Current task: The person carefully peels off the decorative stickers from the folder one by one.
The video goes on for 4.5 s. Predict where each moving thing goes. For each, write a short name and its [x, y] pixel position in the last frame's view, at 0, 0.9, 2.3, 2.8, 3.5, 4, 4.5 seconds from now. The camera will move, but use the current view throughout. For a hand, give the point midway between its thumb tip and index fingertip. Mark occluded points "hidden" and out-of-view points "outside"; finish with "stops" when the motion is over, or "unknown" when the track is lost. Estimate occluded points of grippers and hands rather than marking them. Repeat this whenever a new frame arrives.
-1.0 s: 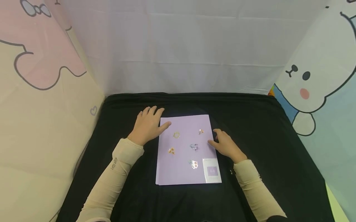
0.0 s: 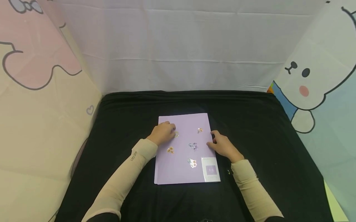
green wreath sticker: [176, 134] [176, 134] [154, 130] [143, 129] stops
left hand: [173, 131] [173, 134] [150, 131] [130, 130] [136, 127] [163, 122] [185, 123]

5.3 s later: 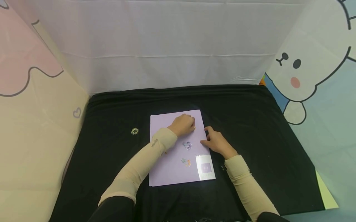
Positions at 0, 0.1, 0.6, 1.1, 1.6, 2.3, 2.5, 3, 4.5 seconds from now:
small orange bouquet sticker: [194, 128] [194, 128] [185, 126] [143, 135] [128, 140] stops
left hand: [192, 126] [192, 126] [183, 126] [140, 136] [116, 139] [133, 139] [144, 139] [160, 145] [156, 147]

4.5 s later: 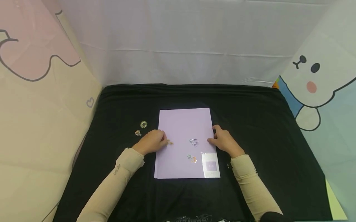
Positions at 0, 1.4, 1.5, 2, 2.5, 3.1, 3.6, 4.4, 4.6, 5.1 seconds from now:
yellow-orange flower sticker: [170, 143] [145, 144] stops
blue-purple flower sticker: [194, 142] [194, 142] [194, 142] [194, 142] [194, 142] [195, 143] [185, 136] [151, 133] stops
left hand: [164, 141] [144, 136] [151, 135] [180, 136] [188, 139] [189, 140] [177, 134] [137, 133] [136, 133] [147, 133]

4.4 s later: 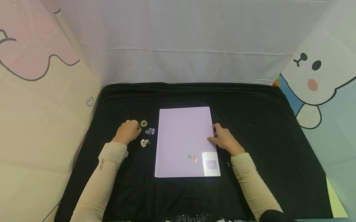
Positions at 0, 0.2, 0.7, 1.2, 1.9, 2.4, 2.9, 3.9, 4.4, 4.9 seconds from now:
left hand: [137, 132] [136, 132] [147, 133] [172, 141] [188, 153] stops

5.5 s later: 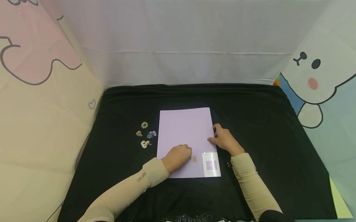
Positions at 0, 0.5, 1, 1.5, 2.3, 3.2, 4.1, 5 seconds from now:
lavender folder: [187, 142] [187, 142] [187, 142] [187, 142] [187, 142] [186, 142] [195, 131] [195, 122]
peach and blue bouquet sticker: [194, 158] [193, 158] [167, 156] [149, 159] stops
left hand: [187, 152] [186, 156] [160, 157] [137, 156] [148, 149] [166, 143] [169, 129] [211, 129]
right hand: [211, 133] [211, 133] [211, 133] [211, 133] [211, 132] [210, 132] [211, 111] [202, 103]

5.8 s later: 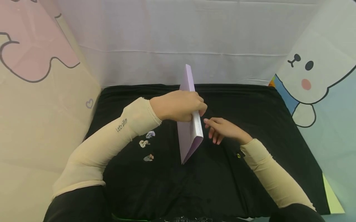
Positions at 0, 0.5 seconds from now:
left hand: [195, 115] [183, 104]
right hand: [204, 124] [188, 141]

